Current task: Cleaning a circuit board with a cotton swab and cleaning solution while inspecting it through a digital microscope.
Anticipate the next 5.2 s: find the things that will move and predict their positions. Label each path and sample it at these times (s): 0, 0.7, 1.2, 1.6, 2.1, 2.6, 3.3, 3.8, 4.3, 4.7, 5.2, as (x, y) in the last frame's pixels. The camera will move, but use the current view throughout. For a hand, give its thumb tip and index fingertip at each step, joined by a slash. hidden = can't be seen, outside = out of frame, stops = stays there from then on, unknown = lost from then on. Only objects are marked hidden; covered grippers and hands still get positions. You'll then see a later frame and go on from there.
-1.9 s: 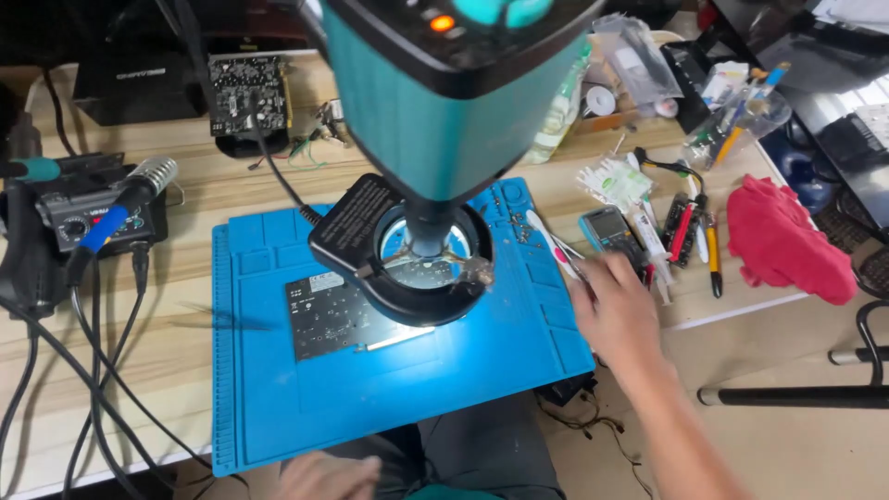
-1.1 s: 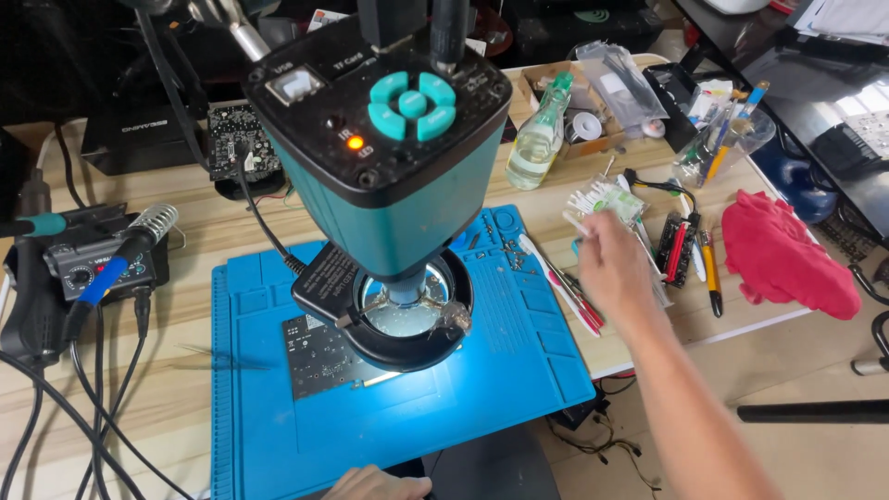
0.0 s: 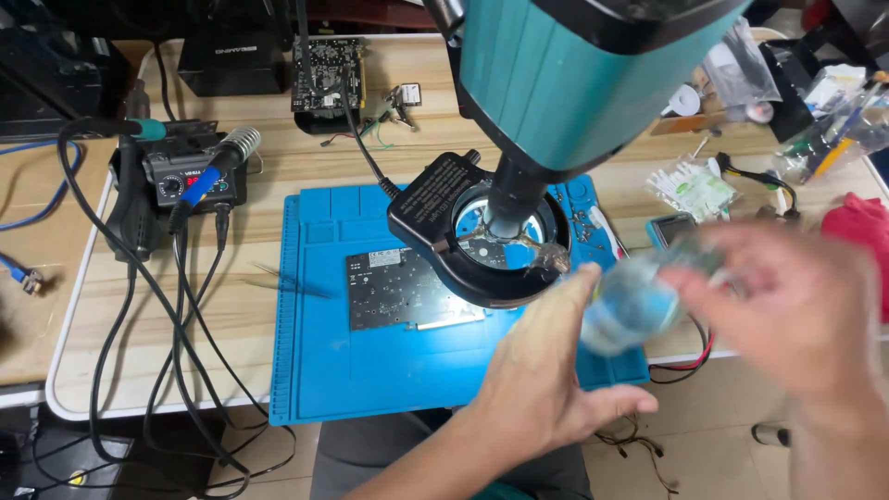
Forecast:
white cotton swab: hidden (598, 393) (535, 411) (500, 423) (493, 416) (502, 398) (638, 451) (623, 429) (608, 408) (596, 391) (517, 325)
clear glass bottle with yellow label: (639, 299) (497, 412) (483, 405) (467, 418) (445, 422) (423, 412) (558, 345) (653, 120) (634, 110) (629, 120) (629, 120)
left hand: (644, 405)/(591, 275) (497, 451)/(495, 364) (444, 428)/(472, 365) (416, 426)/(454, 375) (398, 417)/(436, 372) (394, 423)/(418, 360) (579, 372)/(548, 283) (659, 159)/(622, 101) (653, 148)/(593, 94) (528, 413)/(534, 369) (408, 347)/(357, 253)
right hand: (667, 272)/(690, 237) (641, 393)/(626, 383) (607, 443)/(548, 408) (559, 423)/(538, 414) (530, 434)/(553, 433) (556, 395)/(577, 385) (651, 458)/(669, 445) unknown

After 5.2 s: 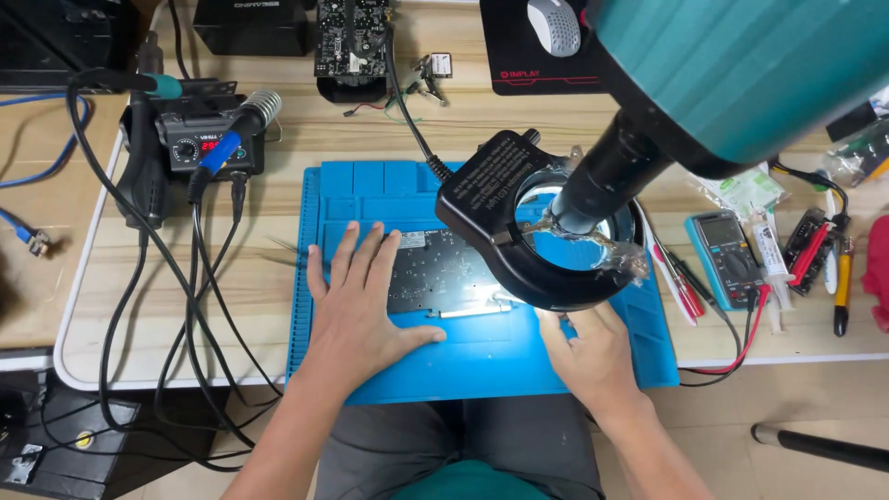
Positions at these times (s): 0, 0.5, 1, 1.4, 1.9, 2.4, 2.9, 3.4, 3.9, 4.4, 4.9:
right hand: (553, 307)/(543, 309) (550, 312)/(540, 300) (558, 310)/(540, 292) (568, 306)/(556, 310) (562, 312)/(564, 329) (559, 311)/(552, 324) (560, 311)/(554, 324) (565, 306)/(562, 322) (563, 303)/(562, 321) (567, 304)/(571, 324) (559, 306)/(554, 314)

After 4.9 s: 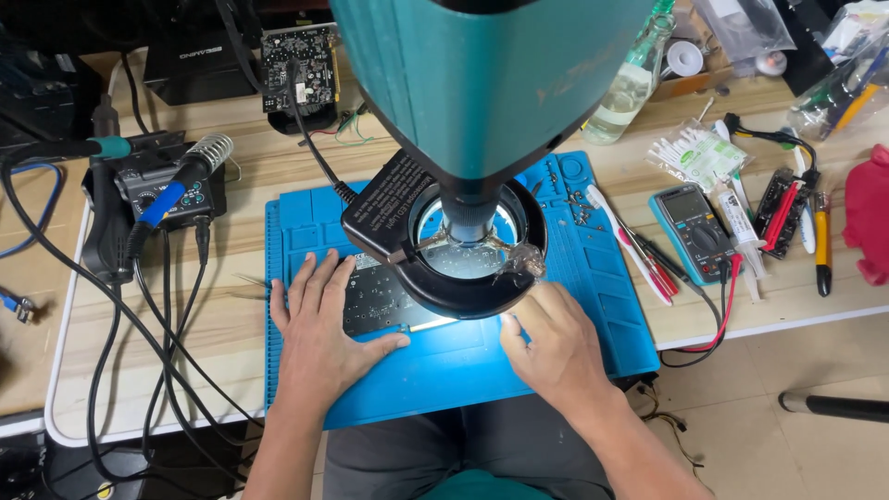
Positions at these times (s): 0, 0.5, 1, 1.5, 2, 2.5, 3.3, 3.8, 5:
white cotton swab: (511, 321) (499, 319) (510, 323) (506, 325) (465, 318) (464, 326) (482, 317) (499, 308) (508, 318)
black graphics card circuit board: (411, 290) (411, 290) (411, 290) (411, 290) (411, 290) (415, 296) (423, 292) stops
left hand: (405, 340)/(353, 260) (404, 339)/(353, 261) (404, 339)/(352, 261) (405, 341)/(351, 261) (413, 344)/(359, 260) (416, 341)/(367, 261) (415, 342)/(370, 261) stops
right hand: (517, 311)/(513, 320) (514, 307)/(507, 320) (520, 300)/(509, 319) (510, 306)/(497, 315) (494, 318)/(481, 320) (494, 325)/(483, 327) (505, 313)/(493, 315) (518, 304)/(503, 313) (517, 316)/(510, 323)

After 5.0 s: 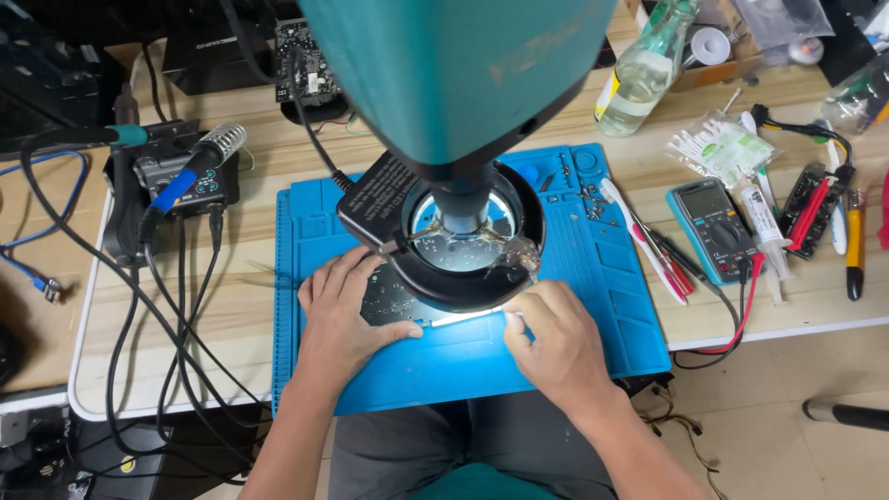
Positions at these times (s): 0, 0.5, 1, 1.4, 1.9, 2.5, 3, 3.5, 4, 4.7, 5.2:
white cotton swab: (511, 315) (484, 315) (512, 309) (522, 311) (510, 311) (526, 311) (528, 309) (522, 311) (534, 308) (545, 299) (525, 313)
right hand: (521, 314)/(512, 320) (518, 317)/(502, 318) (533, 313)/(519, 313) (531, 309)/(521, 315) (530, 311)/(524, 319) (538, 314)/(529, 312) (539, 310)/(532, 312) (531, 311)/(527, 311) (540, 306)/(534, 310) (546, 298)/(542, 299) (538, 314)/(528, 314)

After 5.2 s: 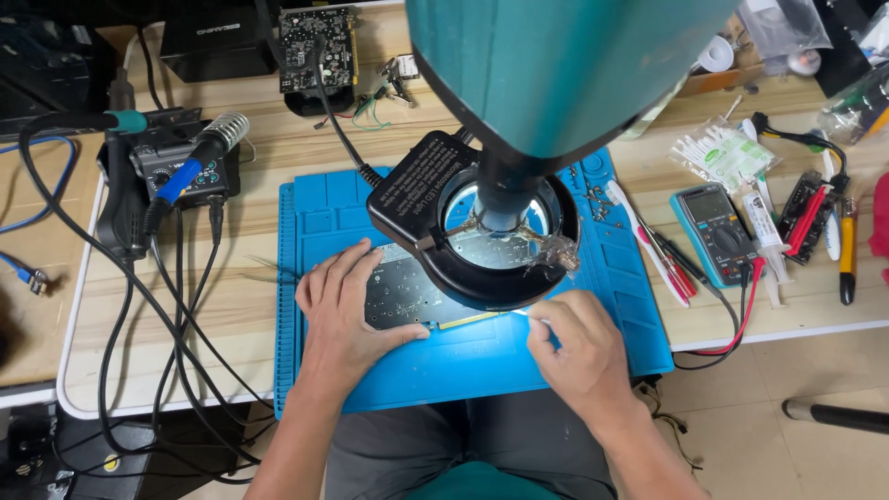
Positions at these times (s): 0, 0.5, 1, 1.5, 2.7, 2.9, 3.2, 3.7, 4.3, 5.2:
white cotton swab: (529, 315) (535, 315) (529, 316) (523, 313) (531, 316) (525, 317) (527, 315) (546, 312) (564, 293) (648, 289)
left hand: (427, 333)/(380, 254) (426, 334)/(379, 254) (428, 335)/(381, 254) (428, 333)/(381, 255) (427, 334)/(381, 256) (427, 333)/(380, 256) (426, 334)/(379, 256) (426, 334)/(380, 253) (423, 329)/(380, 250) (617, 222)/(612, 188)
right hand: (543, 317)/(533, 316) (545, 313)/(533, 314) (539, 321)/(527, 318) (536, 314)/(526, 314) (534, 316)/(532, 320) (533, 315)/(529, 322) (536, 314)/(534, 320) (553, 316)/(542, 309) (578, 301)/(569, 297) (671, 311)/(650, 301)

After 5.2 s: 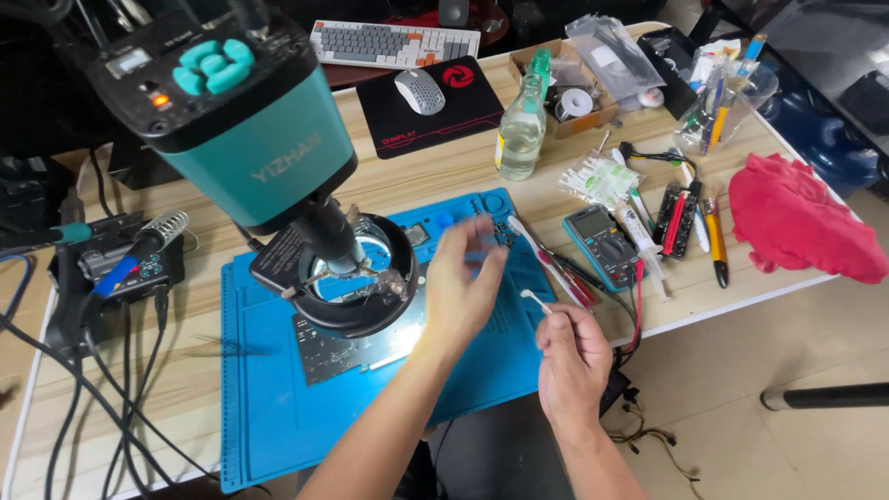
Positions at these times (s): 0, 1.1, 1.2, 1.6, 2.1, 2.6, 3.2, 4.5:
white cotton swab: (540, 303) (667, 199) (651, 212) (602, 234) (588, 232) (617, 201) (638, 268) (432, 347)
clear glass bottle with yellow label: (521, 135) (569, 185) (564, 196) (563, 220) (558, 218) (552, 187) (514, 133) hidden
left hand: (498, 251)/(491, 223) (543, 213)/(556, 155) (538, 221)/(553, 164) (531, 235)/(553, 185) (526, 237)/(547, 185) (545, 215)/(534, 162) (537, 161)/(489, 124) (357, 393)/(299, 313)
right hand: (560, 318)/(545, 313) (716, 209)/(709, 206) (695, 216)/(692, 212) (628, 231)/(628, 221) (614, 239)/(624, 223) (645, 218)/(672, 207) (655, 293)/(657, 271) (445, 358)/(434, 344)

